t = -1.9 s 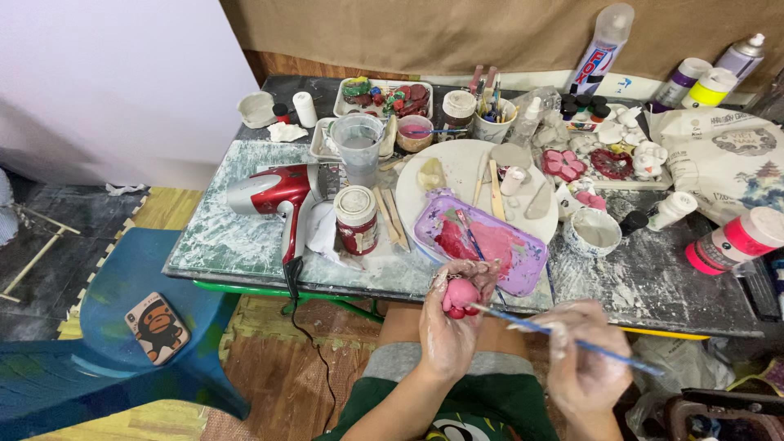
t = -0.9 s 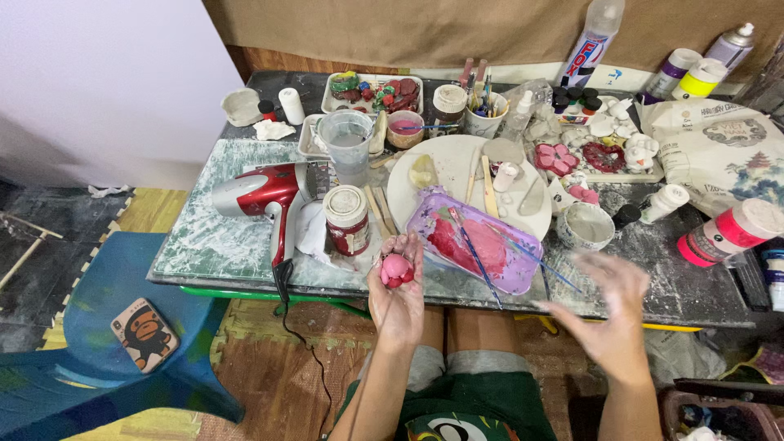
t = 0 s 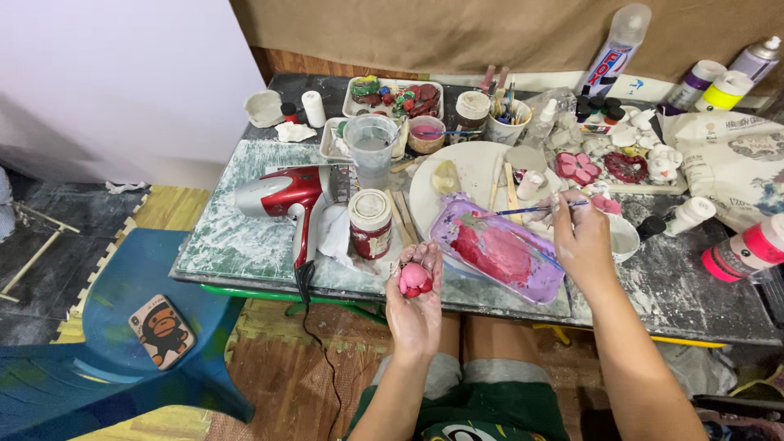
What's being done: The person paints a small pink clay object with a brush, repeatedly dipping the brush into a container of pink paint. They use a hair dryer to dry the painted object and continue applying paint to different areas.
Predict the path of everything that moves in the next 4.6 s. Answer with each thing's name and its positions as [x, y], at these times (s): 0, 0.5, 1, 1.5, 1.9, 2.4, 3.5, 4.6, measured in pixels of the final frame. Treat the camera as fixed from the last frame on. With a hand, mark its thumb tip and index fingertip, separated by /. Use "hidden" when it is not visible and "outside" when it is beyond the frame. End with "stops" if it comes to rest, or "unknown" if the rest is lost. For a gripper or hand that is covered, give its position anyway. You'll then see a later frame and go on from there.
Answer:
small pink and red clay flower: [415, 279] [413, 282] [433, 252] [435, 249] [435, 245] [435, 245] [426, 249] [417, 266]
dark blue paintbrush with pink tip: [534, 209] [528, 215] [510, 138] [443, 89] [431, 102] stops
left hand: [396, 268]/[412, 252] [396, 272]/[410, 256] [415, 240]/[434, 225] [417, 241]/[436, 222] [417, 234]/[437, 221] [419, 232]/[439, 221] [409, 236]/[429, 223] [402, 256]/[420, 243]
right hand: [557, 200]/[546, 207] [552, 208]/[548, 212] [546, 149]/[543, 145] [454, 89]/[457, 95] [436, 103]/[439, 112] [433, 108]/[435, 112] [437, 96]/[450, 104] [436, 103]/[439, 108]

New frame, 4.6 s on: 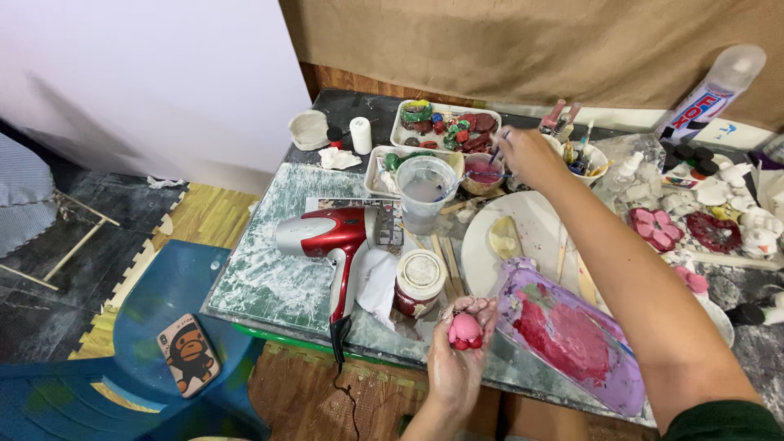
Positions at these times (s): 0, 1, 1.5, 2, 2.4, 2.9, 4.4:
small pink and red clay flower: [464, 331] [460, 331] [464, 332] [463, 333] [474, 337] [520, 380] [535, 396]
dark blue paintbrush with pink tip: [499, 148] [476, 192] [474, 182] [516, 172] [616, 252] outside outside
left hand: [447, 315]/[469, 304] [442, 317]/[463, 304] [446, 317]/[467, 307] [446, 316]/[467, 307] [455, 319]/[479, 307] [500, 353]/[532, 348] [513, 369]/[549, 364]
right hand: [497, 138]/[500, 143] [480, 177]/[480, 183] [480, 177]/[480, 180] [549, 135]/[535, 160] [669, 234]/[654, 241] outside outside

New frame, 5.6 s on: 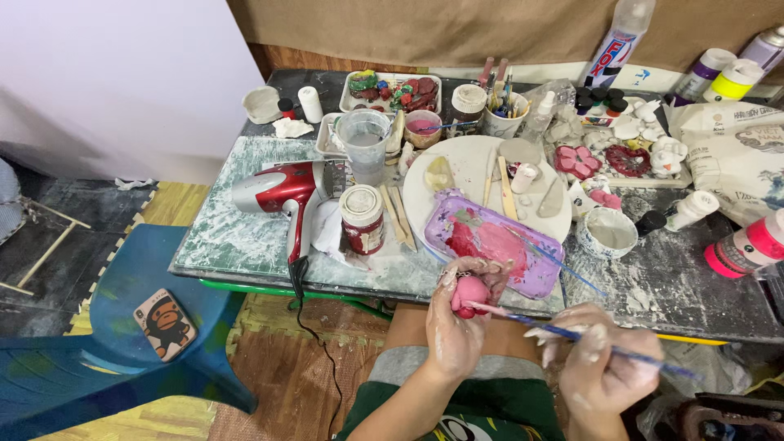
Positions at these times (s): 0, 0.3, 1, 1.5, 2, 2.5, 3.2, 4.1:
dark blue paintbrush with pink tip: [576, 337] [586, 341] [606, 316] [614, 318] [579, 327] [601, 334] [596, 348] [589, 295]
right hand: [598, 330]/[613, 330] [603, 337]/[612, 336] [628, 305]/[630, 316] [622, 299]/[625, 310] [600, 310]/[608, 316] [623, 326]/[630, 333] [613, 336]/[609, 339] [611, 276]/[612, 291]

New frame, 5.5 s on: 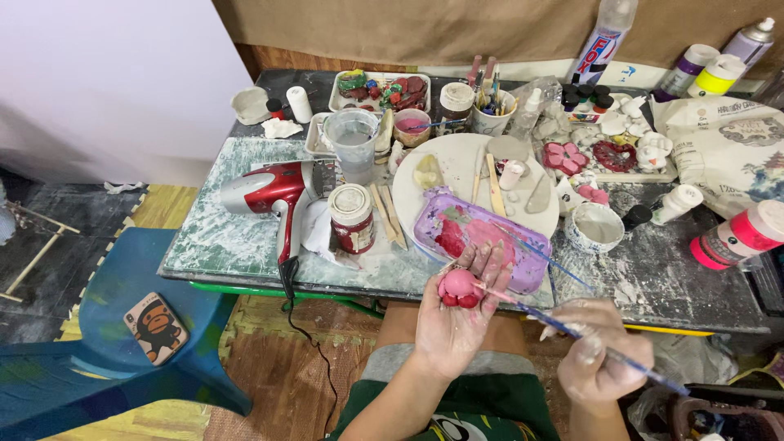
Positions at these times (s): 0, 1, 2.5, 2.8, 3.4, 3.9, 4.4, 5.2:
small pink and red clay flower: [459, 288] [454, 287] [458, 288] [459, 289] [459, 290] [452, 287] [433, 279] [358, 292]
dark blue paintbrush with pink tip: [576, 337] [570, 344] [606, 336] [584, 327] [580, 322] [603, 321] [636, 279] hidden
left hand: [445, 268]/[472, 246] [442, 272]/[465, 249] [442, 265]/[468, 253] [449, 269]/[473, 250] [443, 271]/[471, 250] [435, 267]/[461, 251] [414, 261]/[439, 247] [340, 281]/[357, 256]
right hand: [594, 340]/[598, 332] [580, 354]/[583, 349] [626, 341]/[623, 336] [588, 327]/[599, 323] [582, 320]/[595, 316] [610, 318]/[624, 327] [655, 287]/[654, 289] [554, 222]/[556, 207]

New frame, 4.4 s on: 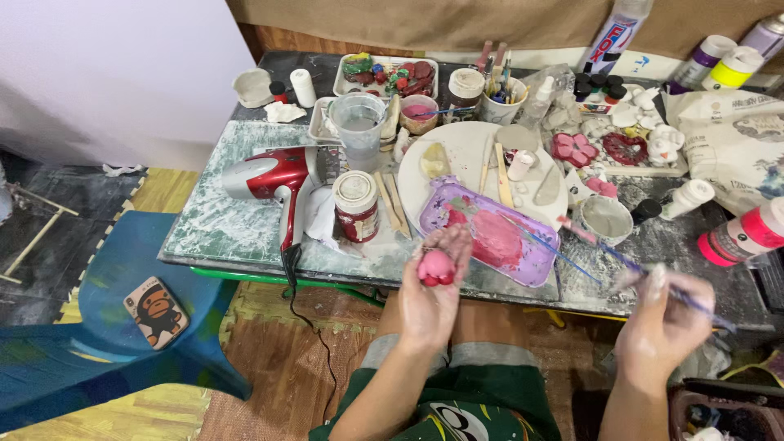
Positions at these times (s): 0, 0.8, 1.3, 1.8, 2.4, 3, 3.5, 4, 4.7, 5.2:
small pink and red clay flower: [436, 267] [360, 280] [238, 297] [233, 301] [282, 253] [328, 239] [269, 241] [171, 257] [261, 222] [285, 228]
red and silver hair dryer: [279, 176] [279, 176] [280, 176] [255, 177] [412, 120] [593, 203] [421, 195] [248, 187] stops
red paint jar with white lid: [356, 206] [356, 206] [356, 206] [356, 206] [356, 206] [356, 206] [356, 206] [356, 206] [352, 205] [265, 104]
left hand: [417, 249]/[443, 235] [342, 267]/[359, 242] [212, 298]/[220, 268] [208, 301]/[217, 271] [258, 248]/[274, 219] [307, 227]/[327, 208] [246, 233]/[261, 209] [141, 253]/[152, 228] [239, 214]/[253, 192] [264, 220]/[278, 199]
right hand: [662, 280]/[661, 282] [562, 212]/[563, 197] [284, 225]/[310, 184] [265, 211]/[297, 181] [464, 205]/[455, 223] [576, 282]/[581, 254] [417, 264]/[447, 218] [254, 215]/[277, 204] [336, 219]/[353, 169] [273, 126]/[250, 84]

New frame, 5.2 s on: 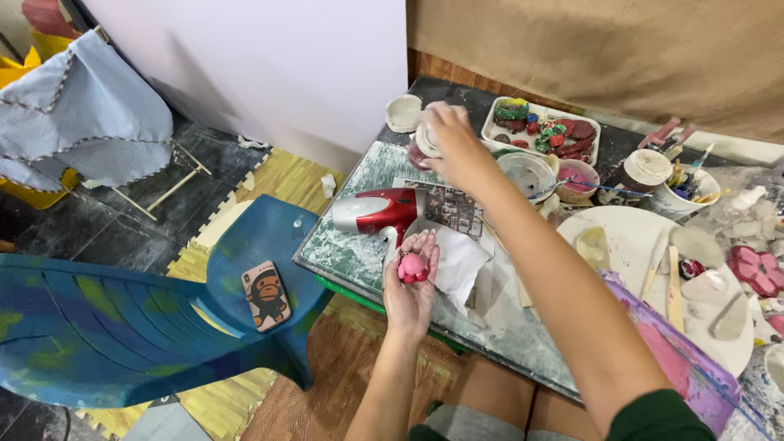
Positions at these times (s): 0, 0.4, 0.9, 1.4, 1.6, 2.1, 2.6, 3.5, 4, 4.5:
small pink and red clay flower: [413, 268] [423, 275] [435, 269] [444, 273] [452, 273] [476, 271] [471, 271] [466, 268] stops
left hand: [395, 254]/[414, 238] [406, 264]/[425, 247] [420, 255]/[437, 241] [432, 258]/[454, 244] [441, 255]/[467, 246] [464, 251]/[482, 251] [467, 262]/[476, 254] [445, 306]/[443, 289] [326, 287]/[356, 255] [295, 285]/[319, 247]
right hand: [428, 164]/[421, 121] [440, 164]/[434, 140] [468, 299]/[469, 268] [459, 298]/[467, 249] [462, 296]/[477, 251] [471, 295]/[485, 254] [472, 296]/[490, 257] [444, 268]/[449, 251] [387, 241]/[409, 240] [379, 222]/[376, 234]

